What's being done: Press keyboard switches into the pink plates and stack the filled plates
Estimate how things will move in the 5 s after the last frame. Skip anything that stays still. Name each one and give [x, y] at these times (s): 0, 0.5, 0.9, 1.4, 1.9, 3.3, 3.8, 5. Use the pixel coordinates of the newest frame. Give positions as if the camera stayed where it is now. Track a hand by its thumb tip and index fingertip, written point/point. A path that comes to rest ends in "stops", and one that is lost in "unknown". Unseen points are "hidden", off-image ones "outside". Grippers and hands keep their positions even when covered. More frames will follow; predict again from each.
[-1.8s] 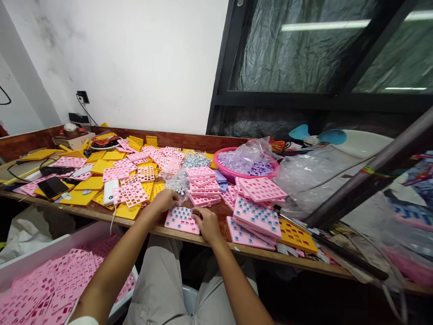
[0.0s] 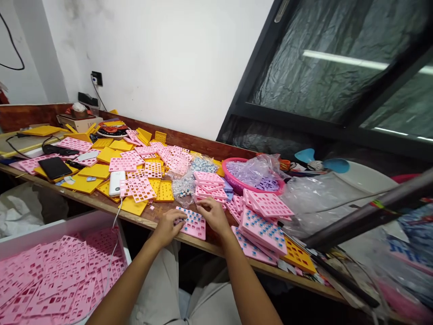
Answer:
left hand: [186, 222]/[191, 219] [189, 224]/[196, 227] [189, 224]/[194, 228] [195, 240]/[201, 234] [189, 192]/[190, 192] [183, 201]/[184, 202] [181, 195]/[184, 193] [204, 226]/[207, 227]
right hand: [198, 206]/[195, 205] [208, 221]/[203, 218] [208, 220]/[202, 219] [208, 222]/[202, 220] [209, 223]/[203, 223] [188, 198]/[185, 198] [184, 196]/[183, 196] [210, 230]/[206, 228]

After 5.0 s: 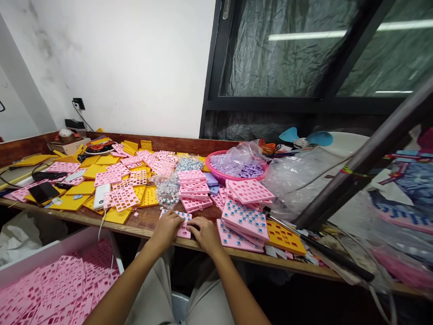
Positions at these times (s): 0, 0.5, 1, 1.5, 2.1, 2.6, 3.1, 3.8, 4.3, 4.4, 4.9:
left hand: [183, 222]/[187, 223] [180, 221]/[186, 223] [166, 213]/[171, 210] [159, 209]/[163, 209] [166, 214]/[167, 212] [179, 229]/[179, 227] [177, 226]/[180, 228] [179, 250]/[179, 229] [175, 241]/[172, 215] [176, 241]/[174, 215] [183, 241]/[182, 214]
right hand: [188, 226]/[184, 225] [189, 229]/[184, 226] [187, 219]/[182, 216] [165, 201]/[165, 202] [187, 224]/[184, 221] [185, 229]/[179, 228] [182, 235]/[177, 230] [164, 201]/[164, 203] [179, 231]/[180, 231] [179, 234]/[179, 233] [182, 231]/[180, 233]

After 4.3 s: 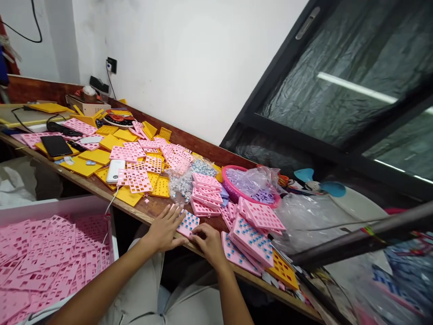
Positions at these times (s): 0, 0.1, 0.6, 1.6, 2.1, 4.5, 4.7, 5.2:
pink plate with blue switches: [184, 222] [184, 221] [189, 223] [222, 231] [260, 238] [242, 227] [253, 237] outside
stack of filled pink plates: [248, 247] [248, 247] [248, 247] [248, 247] [247, 249] [231, 241] [239, 251] outside
left hand: [187, 241]/[188, 214] [188, 241]/[190, 215] [194, 243]/[197, 216] [214, 240]/[224, 213] [264, 246]/[257, 221] [232, 218]/[234, 219] [243, 231]/[245, 230] outside
right hand: [192, 232]/[193, 232] [192, 235]/[191, 234] [195, 233]/[192, 234] [293, 267]/[286, 260] [278, 246]/[271, 241] unknown

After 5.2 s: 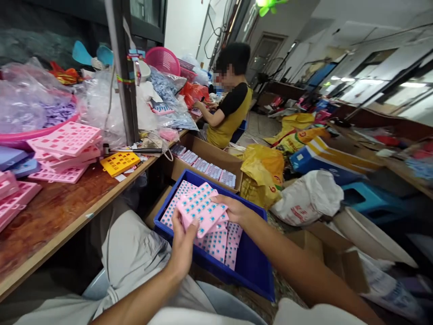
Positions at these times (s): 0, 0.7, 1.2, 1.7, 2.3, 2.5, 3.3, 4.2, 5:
pink plate with blue switches: [202, 208] [248, 260] [243, 254] [241, 254] [246, 259] [242, 260] hidden hidden hidden
stack of filled pink plates: [202, 218] [240, 258] [237, 255] [236, 257] [240, 261] [240, 262] hidden hidden hidden
left hand: [193, 218]/[182, 203] [195, 227]/[191, 212] [195, 230]/[192, 216] [225, 260]/[226, 246] [224, 262]/[224, 249] [224, 263]/[223, 248] [211, 255]/[211, 241] outside outside

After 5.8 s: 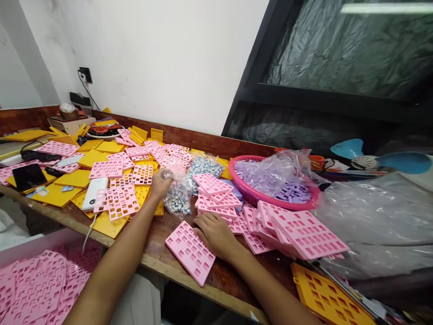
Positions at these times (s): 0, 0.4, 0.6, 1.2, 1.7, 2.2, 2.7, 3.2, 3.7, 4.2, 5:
empty pink plate: [191, 252] [190, 252] [190, 252] [190, 252] [190, 252] [190, 252] [190, 252] [190, 252] [190, 252] [189, 251] [200, 257]
clear plastic switch bag: [176, 191] [182, 190] [184, 189] [188, 194] [192, 195] [203, 185] [210, 183] [363, 126] [313, 177] [323, 180] hidden
left hand: [173, 178]/[172, 177] [181, 184]/[176, 172] [184, 184]/[183, 181] [190, 197]/[192, 188] [188, 193]/[190, 188] [189, 196]/[192, 191] [186, 202]/[185, 200] unknown
right hand: [195, 230]/[193, 227] [185, 217]/[192, 195] [183, 217]/[194, 195] [193, 204]/[194, 194] [193, 205]/[200, 194] [200, 199]/[198, 201] [207, 199]/[203, 201] [406, 154]/[394, 148] [308, 162]/[319, 166] [185, 228]/[182, 224] [196, 232]/[191, 231]

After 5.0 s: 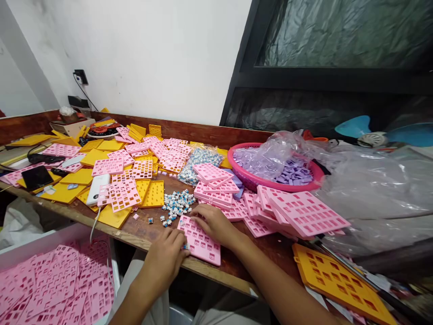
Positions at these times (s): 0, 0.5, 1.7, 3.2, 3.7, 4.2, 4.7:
left hand: [189, 251]/[190, 250] [180, 221]/[184, 220] [184, 223]/[194, 219] [186, 220]/[191, 221] [178, 229]/[187, 229] [178, 230]/[181, 230] [172, 229]/[182, 226]
right hand: [195, 217]/[190, 217] [192, 226]/[187, 227] [195, 222]/[193, 219] [188, 223]/[184, 219] [186, 222]/[185, 223] stops

